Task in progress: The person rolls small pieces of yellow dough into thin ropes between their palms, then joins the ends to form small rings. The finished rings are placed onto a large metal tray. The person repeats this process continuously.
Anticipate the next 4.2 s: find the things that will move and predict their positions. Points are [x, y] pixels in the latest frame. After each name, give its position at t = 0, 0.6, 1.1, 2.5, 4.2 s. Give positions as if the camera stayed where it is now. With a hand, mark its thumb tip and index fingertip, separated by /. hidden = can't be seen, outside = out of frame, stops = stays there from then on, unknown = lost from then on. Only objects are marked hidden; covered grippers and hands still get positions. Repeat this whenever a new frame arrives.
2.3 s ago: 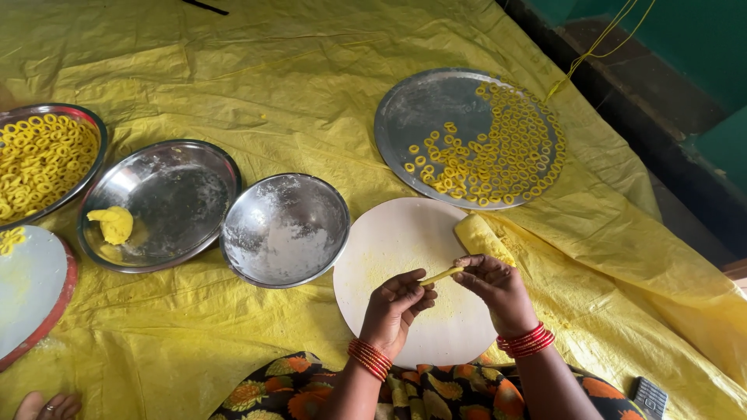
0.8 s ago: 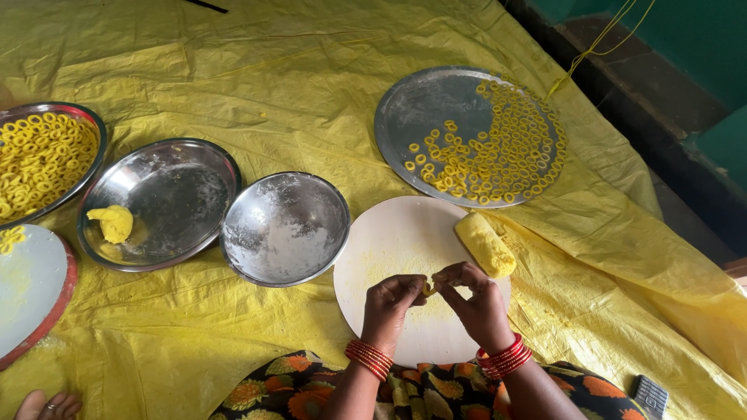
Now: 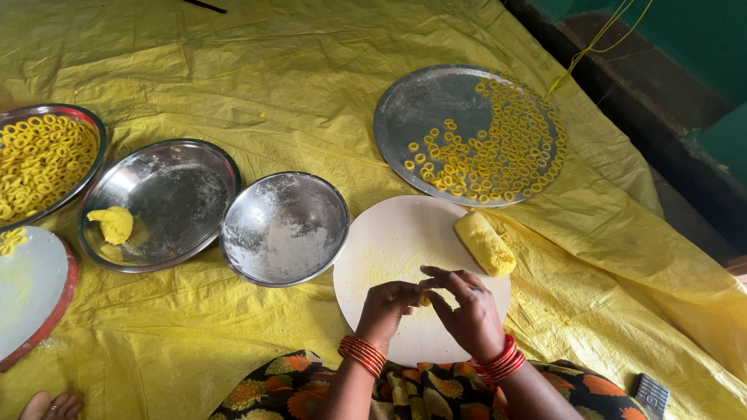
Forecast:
small yellow dough piece (rope/ring): [424, 299] [426, 298] [429, 297] [429, 292] [485, 173]
left hand: [419, 289]/[424, 295] [423, 291]/[425, 292] [424, 293]/[426, 292] [418, 285]/[423, 291] [420, 288]/[401, 270]
right hand: [430, 295]/[426, 275] [427, 295]/[431, 272] [433, 292]/[433, 270] [443, 284]/[437, 267] [493, 175]/[489, 165]

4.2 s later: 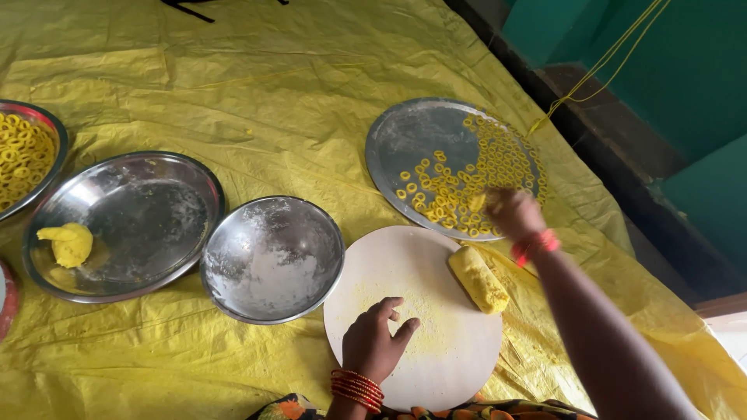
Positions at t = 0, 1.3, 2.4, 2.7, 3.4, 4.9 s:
small yellow dough piece (rope/ring): hidden hidden [371, 367] [377, 374] hidden [398, 354]
left hand: [417, 322]/[397, 302] [381, 342]/[366, 321] [331, 334]/[374, 294] [315, 334]/[370, 290] [355, 329]/[406, 294] [360, 328]/[394, 298]
right hand: [486, 205]/[482, 195] [495, 294]/[495, 293] [406, 419]/[378, 373] outside/[393, 394] outside/[395, 337] [410, 399]/[408, 324]

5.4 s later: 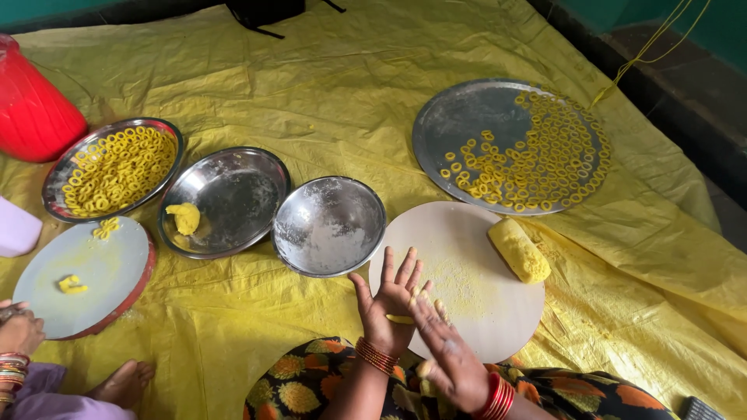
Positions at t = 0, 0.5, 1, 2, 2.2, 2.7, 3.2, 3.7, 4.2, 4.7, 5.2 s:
small yellow dough piece (rope/ring): [400, 318] [426, 301] [394, 311] [390, 323] [410, 307] [403, 315] [399, 315] [391, 315] [394, 309] [397, 304] [387, 310]
left hand: [348, 276]/[392, 245] [371, 287]/[425, 264] [344, 280]/[389, 247] [340, 281]/[385, 243] [363, 284]/[411, 251] [353, 283]/[406, 248] [355, 280]/[399, 247] [344, 274]/[388, 239] [361, 274]/[401, 246] [352, 274]/[399, 243] [337, 274]/[385, 239]
right hand: [423, 364]/[416, 305] [418, 339]/[432, 271] [406, 382]/[404, 307] [411, 400]/[404, 317] [408, 361]/[413, 284] [399, 368]/[408, 291] [397, 370]/[406, 295] [402, 377]/[400, 304] [400, 370]/[400, 298] [423, 366]/[425, 290] [405, 394]/[400, 319]

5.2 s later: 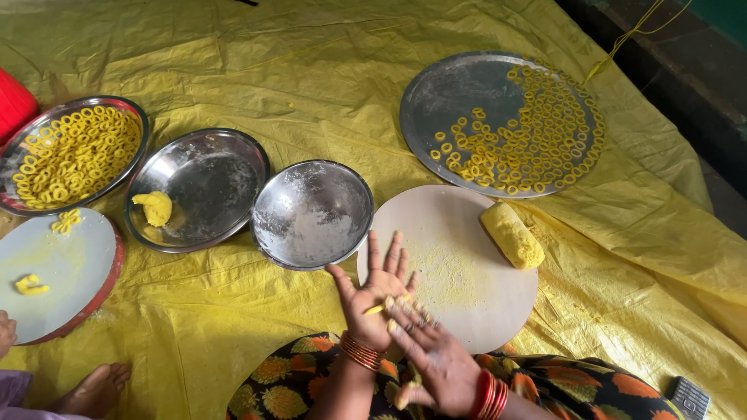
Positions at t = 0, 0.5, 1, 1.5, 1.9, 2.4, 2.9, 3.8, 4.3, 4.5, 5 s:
small yellow dough piece (rope/ring): [381, 307] [385, 312] [384, 307] [387, 304] [385, 316] [393, 317] [394, 315] [389, 301] [377, 307] [389, 302] [384, 312]
left hand: [327, 270]/[376, 232] [326, 275]/[377, 235] [318, 271]/[369, 231] [328, 276]/[380, 239] [320, 274]/[370, 231] [329, 273]/[377, 233] [333, 272]/[378, 234] [337, 269]/[390, 234] [325, 271]/[377, 233] [344, 274]/[399, 241] [329, 274]/[378, 235]
right hand: [400, 395]/[394, 317] [404, 392]/[400, 314] [429, 383]/[428, 303] [406, 368]/[405, 290] [419, 404]/[407, 319] [398, 413]/[384, 332] [395, 398]/[390, 316] [432, 365]/[429, 286] [410, 388]/[401, 308] [412, 371]/[407, 293] [424, 404]/[416, 317]

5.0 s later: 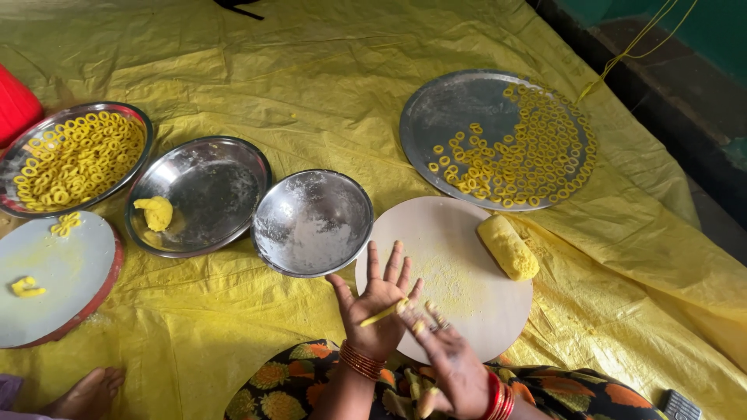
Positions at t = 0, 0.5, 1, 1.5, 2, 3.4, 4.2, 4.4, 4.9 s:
small yellow dough piece (rope/ring): [383, 314] [387, 317] [385, 312] [418, 307] [438, 279] [436, 292] [434, 301] [435, 306] [434, 298]
left hand: [328, 276]/[378, 238] [329, 276]/[378, 238] [325, 270]/[375, 233] [379, 267]/[426, 266] [423, 290]/[428, 277] [428, 288]/[432, 286] [427, 291]/[431, 299] [430, 296]/[434, 302] [425, 290]/[427, 299]
right hand: [422, 405]/[415, 319] [397, 408]/[384, 337] [414, 362]/[413, 306] [437, 305]/[437, 287] [471, 282]/[464, 273] [447, 294]/[445, 285] [441, 300]/[437, 288] [441, 307]/[437, 292] [446, 298]/[440, 280]

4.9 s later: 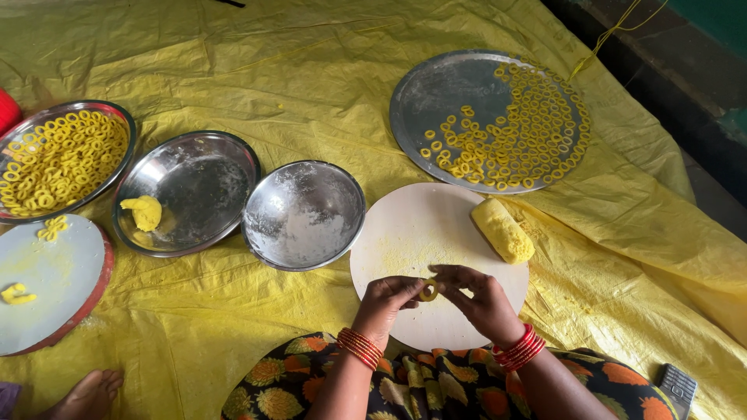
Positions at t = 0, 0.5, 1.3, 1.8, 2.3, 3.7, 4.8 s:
small yellow dough piece (rope/ring): [428, 291] [429, 295] [429, 297] [432, 293] [436, 297] [534, 145] [487, 109]
left hand: [420, 283]/[422, 291] [425, 292]/[427, 293] [428, 288]/[425, 297] [431, 290]/[426, 295] [424, 283]/[422, 304] [406, 275]/[402, 263] [415, 291]/[410, 280]
right hand: [441, 290]/[435, 272] [436, 292]/[430, 282] [436, 290]/[427, 282] [440, 286]/[432, 278] [446, 290]/[439, 278] [536, 152]/[532, 141] [506, 258]/[521, 256]

